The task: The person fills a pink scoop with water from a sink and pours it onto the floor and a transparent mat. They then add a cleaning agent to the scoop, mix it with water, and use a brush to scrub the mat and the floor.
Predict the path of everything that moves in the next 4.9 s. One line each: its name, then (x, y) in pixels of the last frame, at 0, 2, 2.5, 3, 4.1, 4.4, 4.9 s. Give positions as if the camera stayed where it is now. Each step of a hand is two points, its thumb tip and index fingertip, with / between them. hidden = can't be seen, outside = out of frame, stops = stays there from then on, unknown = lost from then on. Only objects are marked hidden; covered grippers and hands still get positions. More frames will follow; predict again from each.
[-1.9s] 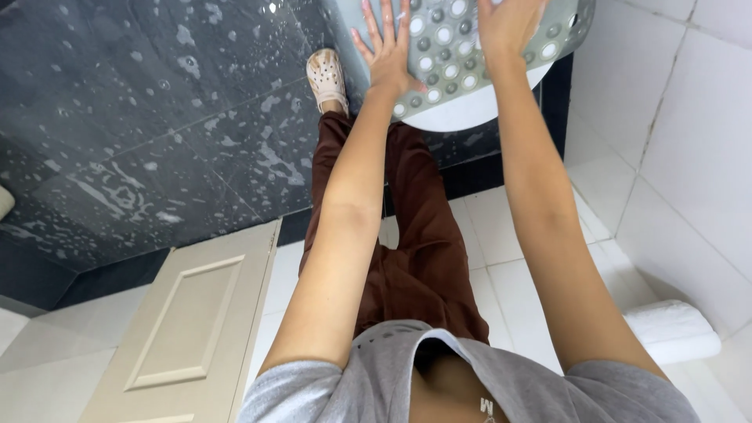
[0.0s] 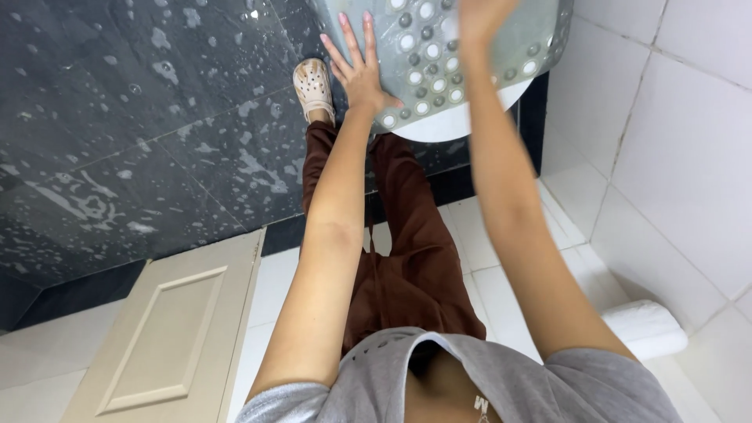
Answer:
white scrub brush: hidden hidden (515, 92) hidden outside (513, 7) (462, 54)
left hand: (401, 106)/(366, 21) (405, 127)/(405, 42) (404, 129)/(408, 43) (406, 124)/(414, 43) (415, 131)/(422, 44) (417, 132)/(423, 45) (382, 72)/(319, 48)

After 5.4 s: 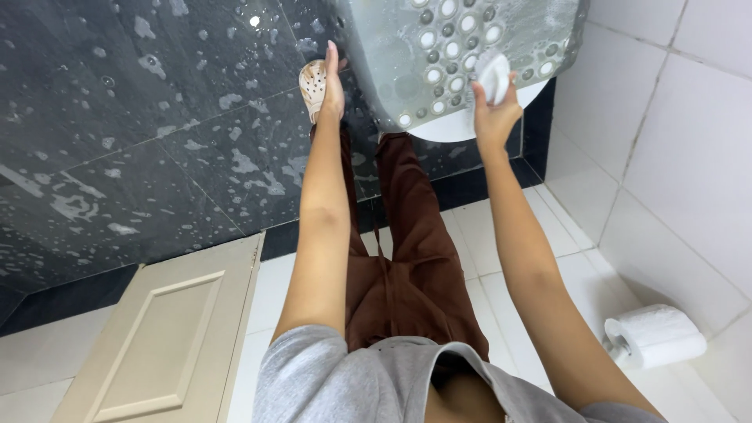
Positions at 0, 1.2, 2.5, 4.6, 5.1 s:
translucent gray bath mat: (452, 47) (428, 57) (499, 48) stops
white scrub brush: (492, 76) (431, 63) (475, 77) hidden hidden
left hand: (330, 43)/(324, 46) (362, 106)/(348, 81) (410, 122)/(415, 39) (423, 118)/(425, 30) (420, 124)/(423, 36)
right hand: (475, 80)/(512, 69) (412, 70)/(447, 53) (457, 85)/(479, 70) outside unknown

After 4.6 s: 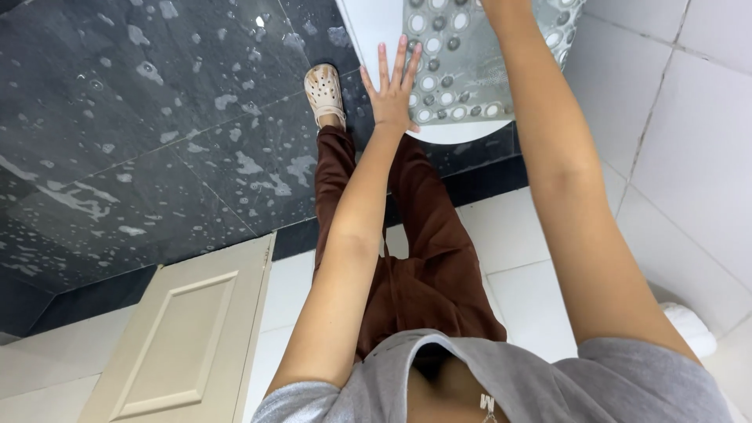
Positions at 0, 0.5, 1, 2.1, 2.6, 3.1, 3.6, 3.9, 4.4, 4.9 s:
translucent gray bath mat: (482, 53) (482, 53) (482, 53) (476, 82) (479, 93) (426, 85) (455, 80) (432, 67) stops
white scrub brush: hidden hidden hidden (499, 76) (503, 79) (445, 98) (410, 95) (514, 65) (531, 0) (478, 55)
left hand: (418, 134)/(416, 50) (416, 140)/(414, 56) (413, 141)/(410, 58) (424, 86)/(390, 57) (431, 61)/(415, 57) (364, 112)/(359, 110) (395, 108)/(395, 41) (413, 123)/(400, 36) stops

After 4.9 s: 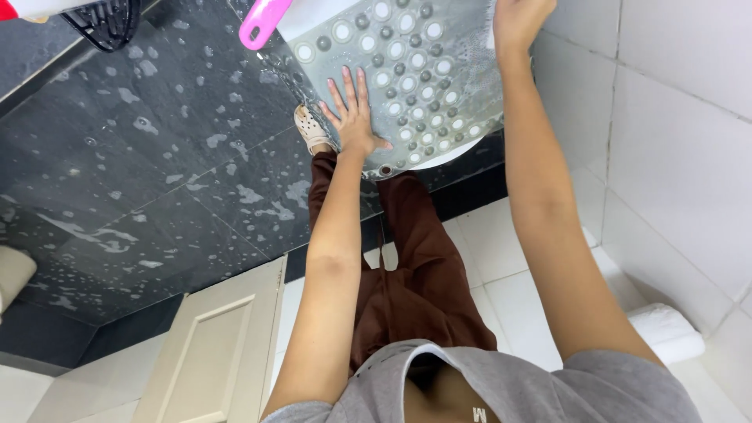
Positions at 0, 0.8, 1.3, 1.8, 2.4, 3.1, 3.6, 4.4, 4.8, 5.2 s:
translucent gray bath mat: (399, 80) (399, 80) (399, 80) (402, 97) (395, 105) (395, 72) stops
white scrub brush: (435, 77) (387, 142) (474, 104) (461, 116) (382, 140) (453, 109) (467, 63) (351, 45) (378, 9) outside
left hand: (391, 148)/(358, 69) (376, 147)/(354, 75) (409, 129)/(433, 81) (435, 95)/(453, 75) (363, 141)/(367, 96) (394, 164)/(365, 99) (395, 164)/(367, 95) (389, 166)/(363, 102) (391, 165)/(366, 100) (394, 168)/(368, 98)

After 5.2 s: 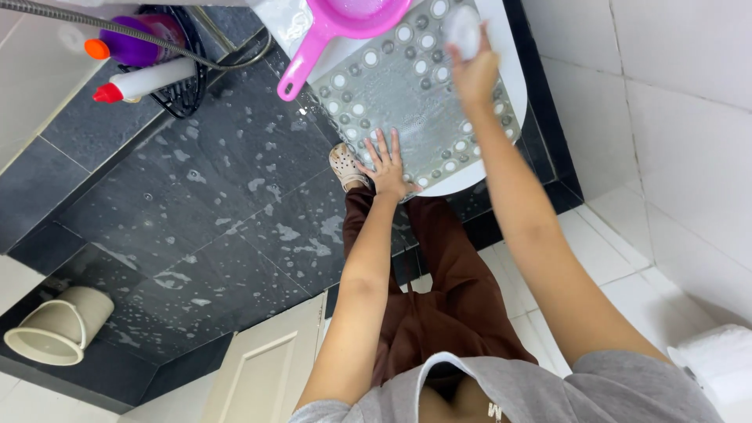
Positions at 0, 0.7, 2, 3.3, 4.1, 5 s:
translucent gray bath mat: (414, 96) (414, 96) (414, 96) (414, 96) (428, 111) (433, 307)
white scrub brush: (463, 32) (536, 94) (542, 104) (539, 103) (547, 102) (550, 269)
right hand: (445, 44)/(476, 23) (505, 105)/(526, 87) (496, 112)/(518, 110) (496, 108)/(509, 103) (499, 117)/(518, 119) (489, 288)/(503, 307)

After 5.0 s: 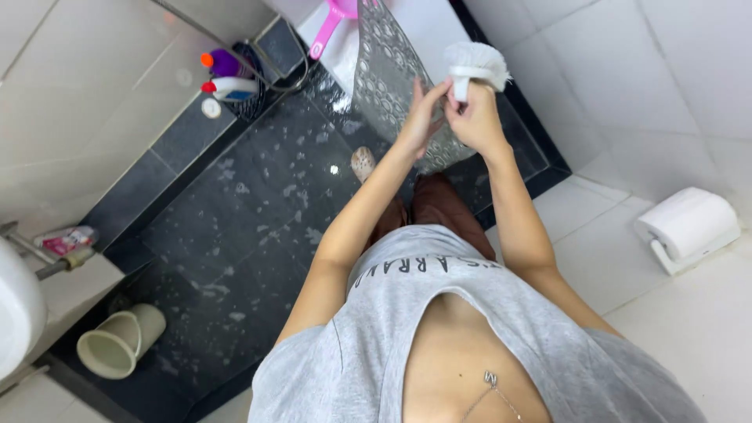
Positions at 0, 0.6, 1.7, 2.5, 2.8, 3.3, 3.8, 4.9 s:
translucent gray bath mat: (405, 94) (447, 36) (406, 60) (396, 57) (389, 54) stops
white scrub brush: (476, 67) (555, 33) (406, 127) (400, 110) (393, 54) (382, 54) (396, 70) (377, 55)
left hand: (444, 84)/(414, 78) (487, 16)/(518, 20) (379, 134)/(383, 134) (407, 120)/(365, 105) (410, 121)/(367, 105) (412, 125)/(370, 110) (412, 131)/(370, 116) (408, 130)/(365, 116)
right hand: (447, 102)/(456, 109) (504, 74)/(505, 77) (389, 149)/(396, 143) (400, 111)/(406, 102) (377, 65)/(390, 63) (377, 60)/(394, 52) (393, 84)/(404, 66) (377, 66)/(384, 39)

